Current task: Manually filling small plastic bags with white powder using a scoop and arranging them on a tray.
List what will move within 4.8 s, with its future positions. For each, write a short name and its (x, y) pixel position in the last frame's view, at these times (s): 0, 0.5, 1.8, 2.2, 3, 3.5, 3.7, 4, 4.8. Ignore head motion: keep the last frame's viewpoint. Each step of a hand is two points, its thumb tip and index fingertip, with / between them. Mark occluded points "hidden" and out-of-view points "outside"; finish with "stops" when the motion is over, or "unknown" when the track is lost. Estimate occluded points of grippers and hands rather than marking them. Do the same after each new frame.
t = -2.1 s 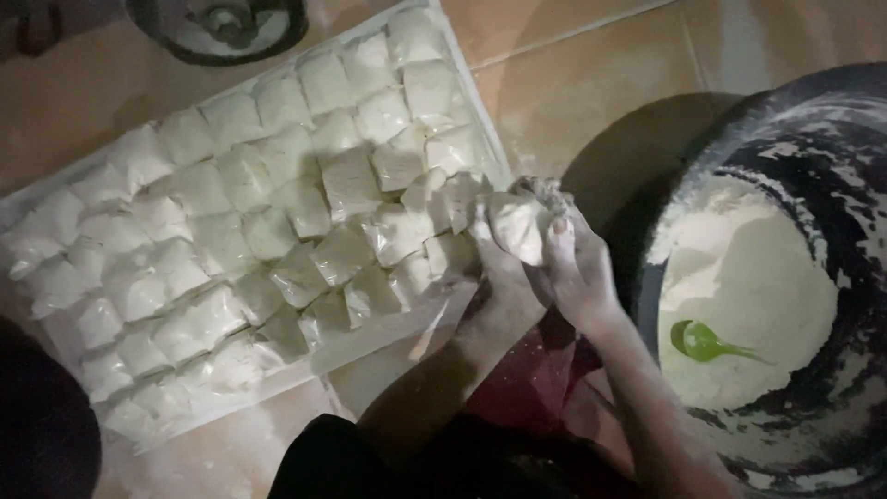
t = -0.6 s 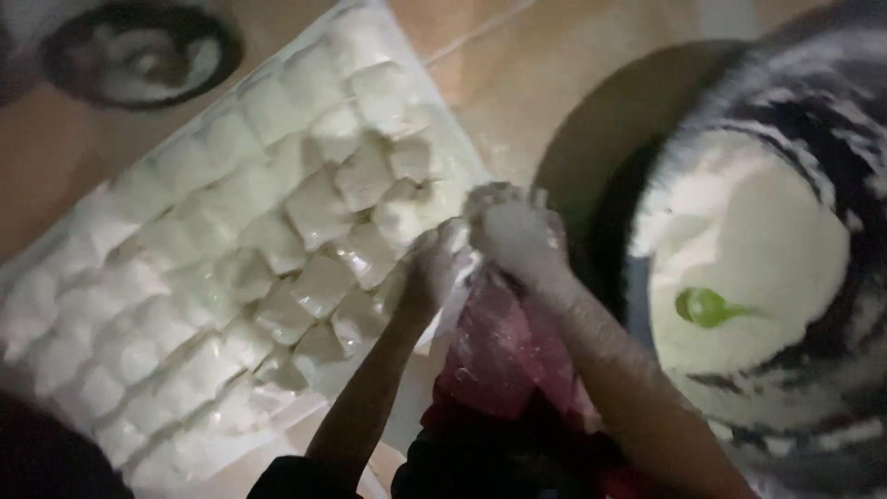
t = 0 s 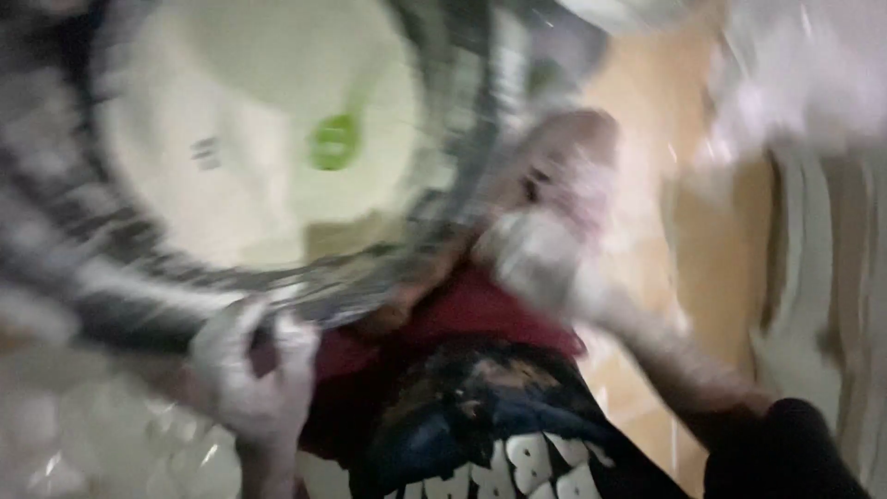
green plastic scoop: (337, 136) (337, 136) (337, 136) (337, 136) (337, 136) (326, 203) (292, 187) (272, 18) hidden
small clear plastic bag: hidden (590, 309) (314, 183) (218, 252) (174, 188) (31, 175) (55, 179) (43, 173) (152, 207)
left hand: (290, 322)/(264, 307) (595, 258)/(601, 245) (329, 259)/(293, 216) (177, 268)/(178, 260) (165, 207)/(154, 194) (6, 179)/(3, 151) (16, 173)/(26, 173) outside (118, 184)/(124, 178)
right hand: (497, 261)/(491, 258) (604, 302)/(621, 280) (324, 248)/(323, 240) (247, 237)/(260, 228) (223, 173)/(216, 159) (343, 175)/(342, 160) (319, 156)/(329, 153) (307, 42)/(333, 54) (256, 238)/(287, 230)

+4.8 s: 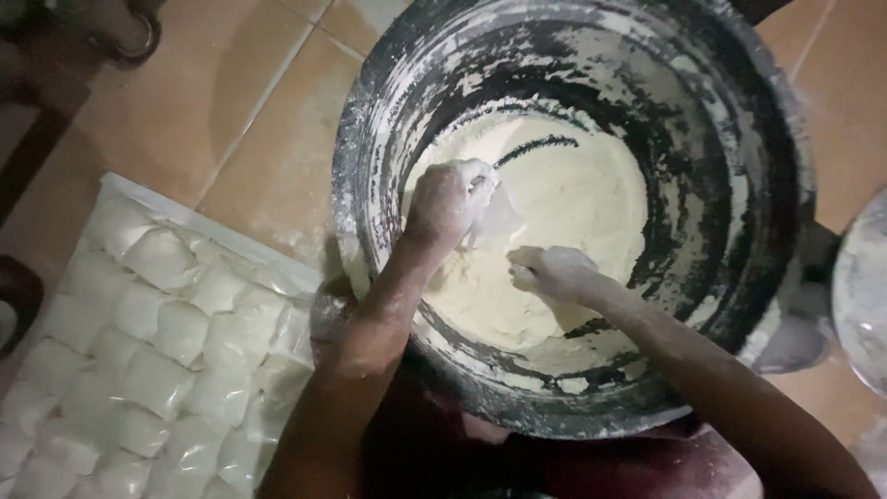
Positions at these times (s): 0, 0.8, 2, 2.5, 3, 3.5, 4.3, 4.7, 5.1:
green plastic scoop: hidden (574, 265) (573, 257) (517, 293) (597, 276) (577, 287) (548, 303) stops
small clear plastic bag: (493, 212) (506, 255) (526, 240) (528, 232) (527, 248) (523, 242) (519, 248) (791, 249) outside
left hand: (493, 186)/(495, 184) (522, 223)/(521, 233) (529, 226)/(520, 242) (520, 211)/(518, 224) (532, 228)/(520, 236) (535, 249)/(526, 244) (535, 220)/(522, 228) outside outside
right hand: (513, 272)/(528, 280) (624, 292)/(618, 269) (601, 258)/(618, 268) (528, 305)/(541, 307) (639, 304)/(631, 285) (578, 253)/(575, 264) (571, 268)/(568, 274) (846, 360)/(886, 333) outside

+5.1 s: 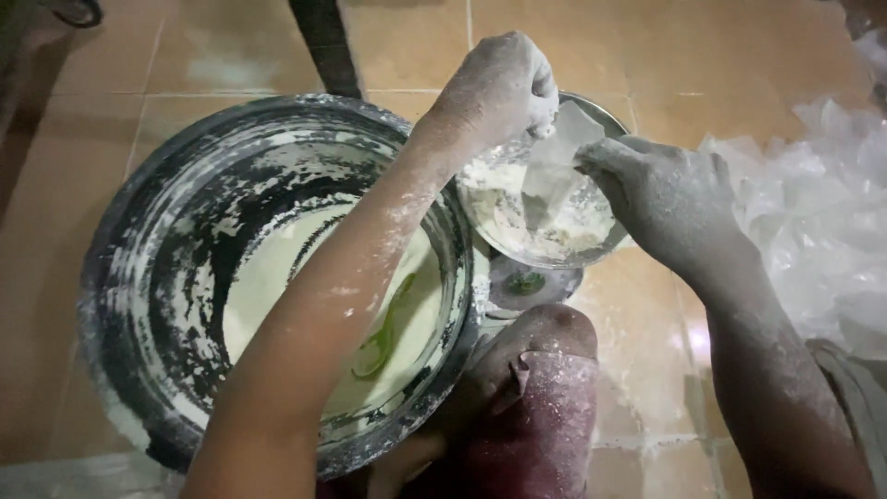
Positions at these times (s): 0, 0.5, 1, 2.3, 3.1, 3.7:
green plastic scoop: (378, 340) (378, 340) (392, 318) (598, 127) (461, 220) hidden
small clear plastic bag: (554, 169) (534, 178) (544, 168) (544, 168) (544, 168) (533, 159)
left hand: (533, 114)/(539, 125) (513, 133)/(507, 116) (305, 282)/(300, 274) (474, 149)/(472, 98) (493, 54)/(503, 29) (526, 125)/(533, 122)
right hand: (594, 172)/(589, 163) (568, 201)/(570, 164) (420, 299)/(418, 288) (668, 153)/(676, 140) (574, 210)/(581, 203) (529, 193)/(546, 167)

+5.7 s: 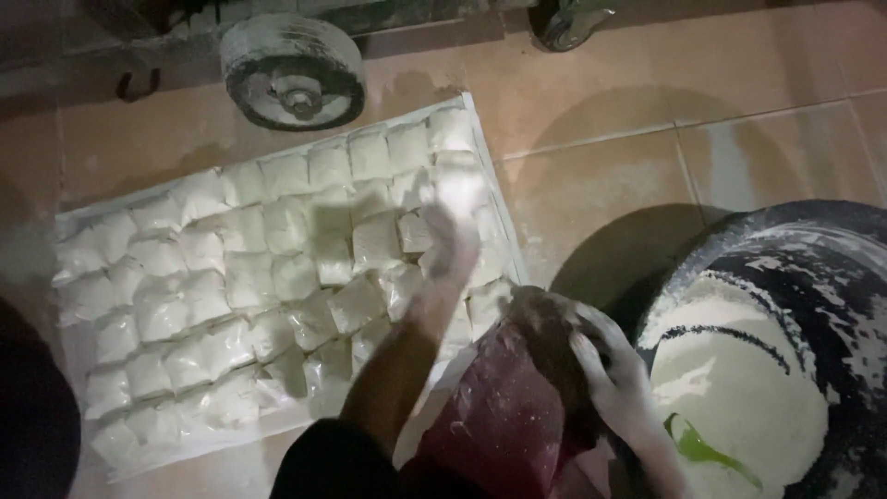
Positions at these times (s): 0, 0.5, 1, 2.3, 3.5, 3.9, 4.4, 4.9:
green plastic scoop: (696, 445) (696, 445) (696, 445) (696, 445) (696, 445) (696, 445) (696, 445) (670, 416)
small clear plastic bag: (459, 187) (441, 165) hidden hidden hidden hidden hidden hidden
small clear plastic bag: hidden hidden hidden outside outside (801, 498) (720, 407) (727, 321)
left hand: (444, 234)/(444, 215) (436, 168)/(417, 144) (589, 223)/(583, 207) outside outside outside (793, 412)/(778, 402) (790, 320)/(776, 309)
right hand: (576, 344)/(578, 312) (615, 434)/(609, 404) outside outside outside outside (815, 489)/(844, 457) (683, 439)/(696, 428)

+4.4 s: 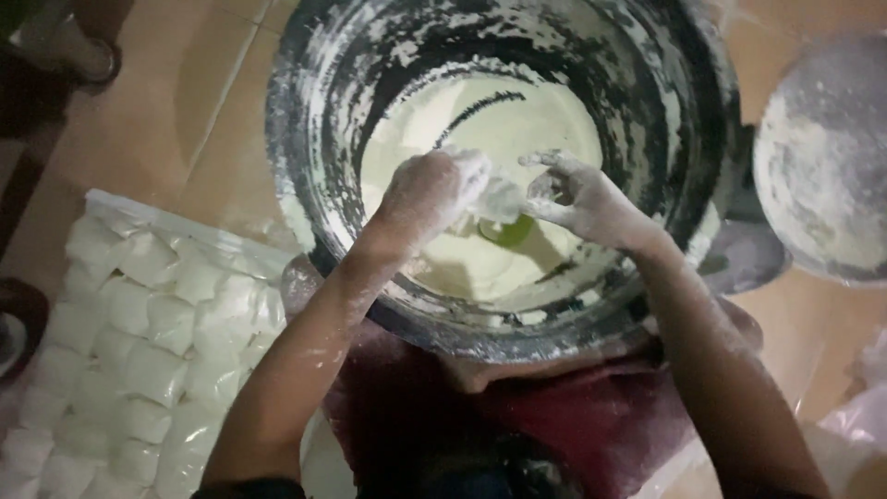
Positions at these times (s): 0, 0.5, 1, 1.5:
green plastic scoop: (507, 229) (504, 228) (517, 132) hidden
small clear plastic bag: (496, 198) (433, 145) (421, 119) (448, 155)
left hand: (476, 179)/(472, 180) (404, 129)/(400, 128) (387, 117)/(381, 110) (412, 137)/(410, 125)
right hand: (532, 210)/(530, 165) (524, 231)/(526, 212) (551, 139)/(557, 143) (458, 231)/(452, 225)

